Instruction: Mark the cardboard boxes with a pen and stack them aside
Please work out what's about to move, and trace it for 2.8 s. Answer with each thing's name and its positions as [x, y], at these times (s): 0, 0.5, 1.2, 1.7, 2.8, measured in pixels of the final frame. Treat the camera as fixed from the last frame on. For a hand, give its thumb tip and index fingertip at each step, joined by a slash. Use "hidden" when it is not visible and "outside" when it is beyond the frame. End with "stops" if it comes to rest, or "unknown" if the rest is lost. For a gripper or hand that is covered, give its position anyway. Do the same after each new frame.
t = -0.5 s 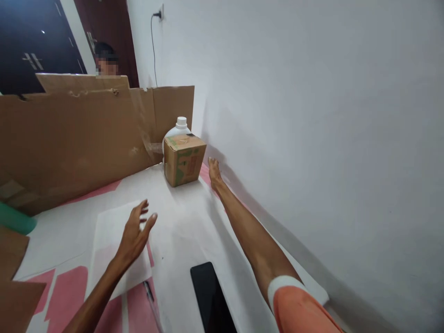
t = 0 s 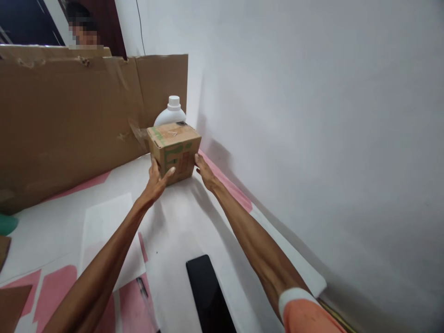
cardboard box with green and orange print: [175, 151] [54, 266] [73, 267] [84, 268] outside
clear pen with black grip: [146, 300] [146, 300] [174, 270] [176, 289] outside
right hand: [193, 149]/[188, 148] [107, 308]/[114, 253] [183, 286]/[175, 272] outside/[103, 291] outside

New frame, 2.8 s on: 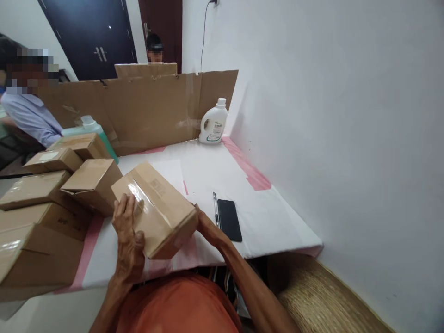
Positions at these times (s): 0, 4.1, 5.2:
cardboard box with green and orange print: [155, 209] [165, 278] [155, 287]
clear pen with black grip: [216, 211] [219, 198] [196, 275]
left hand: [141, 233]/[131, 199] [148, 234]/[150, 213] [158, 263]/[150, 224]
right hand: [195, 202]/[178, 201] [224, 211]/[223, 211] [163, 269]/[157, 263]

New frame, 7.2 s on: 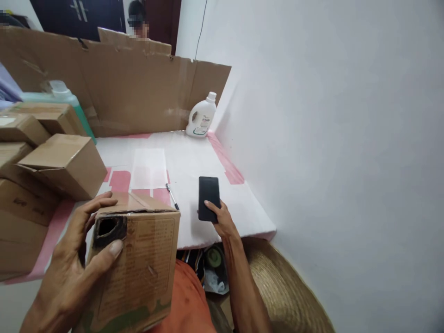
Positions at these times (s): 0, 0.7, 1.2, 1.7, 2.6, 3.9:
cardboard box with green and orange print: [132, 264] [160, 237] [138, 242] [108, 223] [84, 287] [104, 205]
black smartphone: [209, 199] [137, 285] [123, 294] [118, 299] hidden [209, 207]
left hand: [120, 226]/[112, 200] [118, 237]/[111, 204] [108, 235]/[103, 204] [106, 236]/[100, 206] [93, 235]/[89, 204] [95, 216]/[110, 208]
right hand: [203, 198]/[203, 198] [173, 252]/[124, 267] [153, 259]/[120, 282] [148, 260]/[109, 292] unknown

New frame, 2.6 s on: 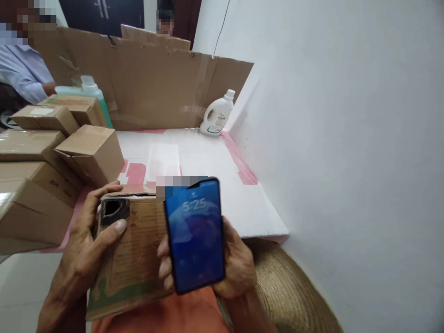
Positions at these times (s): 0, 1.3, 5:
cardboard box with green and orange print: [133, 250] [136, 191] [227, 124]
left hand: [125, 215]/[118, 188] [119, 201]/[130, 196] [167, 165]/[165, 169]

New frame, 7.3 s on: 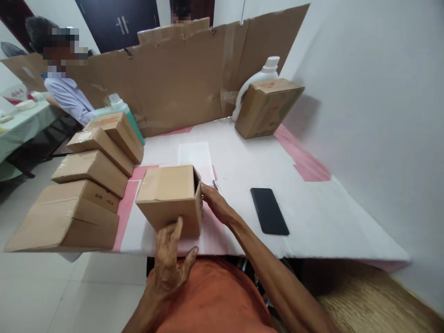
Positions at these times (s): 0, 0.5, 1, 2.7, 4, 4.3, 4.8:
plain cardboard box with torn corner: [171, 200] [173, 209] [206, 202] [199, 216] [267, 303] [266, 307] [232, 295]
clear pen with black grip: [216, 186] [216, 186] [216, 186] [216, 186] [216, 186] [216, 186] [281, 209]
left hand: [189, 244]/[179, 219] [152, 230]/[149, 219] [176, 244]/[171, 209] unknown
right hand: [197, 183]/[184, 186] [199, 241]/[194, 197] [238, 203]/[202, 211] [226, 200]/[208, 190] [250, 232]/[239, 222] [239, 214]/[241, 210] [247, 205]/[250, 210]

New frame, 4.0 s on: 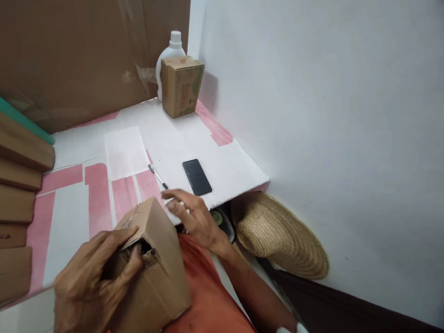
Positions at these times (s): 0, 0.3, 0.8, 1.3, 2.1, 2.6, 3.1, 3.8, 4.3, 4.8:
plain cardboard box with torn corner: [149, 266] [149, 270] [141, 273] [140, 277] [140, 276] [141, 271] [134, 280] [134, 282] [108, 325] [110, 305]
clear pen with black grip: [159, 179] [159, 179] [187, 174] [158, 252] [154, 231] [156, 179] [152, 192] stops
black smartphone: [197, 177] [197, 177] [197, 177] [197, 177] [197, 177] [197, 177] [192, 180] [190, 197] outside [133, 304]
left hand: [134, 247]/[131, 232] [140, 246]/[138, 227] [157, 271]/[139, 224] [159, 268]/[140, 224] [158, 267]/[139, 224] [150, 268]/[131, 222] [147, 269]/[129, 225] [146, 267]/[126, 225] [124, 249]/[135, 221] [125, 246]/[127, 221]
right hand: [165, 205]/[161, 199] [172, 190]/[174, 186] [168, 181]/[172, 185] [149, 248]/[143, 250] [187, 205]/[187, 211] [164, 191]/[170, 188] [192, 186]/[203, 180] [195, 201]/[187, 199] [170, 264]/[129, 283] [167, 255]/[142, 277]

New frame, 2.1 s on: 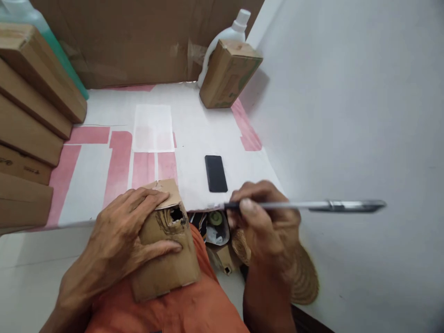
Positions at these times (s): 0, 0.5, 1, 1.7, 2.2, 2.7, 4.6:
plain cardboard box with torn corner: [164, 243] [164, 239] [158, 244] [157, 246] [130, 274] [133, 259] [142, 204]
clear pen with black grip: hidden [187, 159] [183, 170] stops
black smartphone: [216, 173] [216, 173] [214, 171] [231, 186] [172, 288] [172, 265] [217, 177]
left hand: [181, 240]/[169, 196] [172, 239]/[161, 193] [172, 239]/[160, 194] [169, 237]/[156, 193] [151, 214]/[165, 193] [153, 212]/[157, 190] unknown
right hand: [229, 193]/[226, 199] [181, 174]/[187, 173] [209, 178]/[221, 175] [226, 193]/[213, 187] [211, 242]/[156, 246] [202, 234]/[165, 245] [166, 248]/[169, 186]

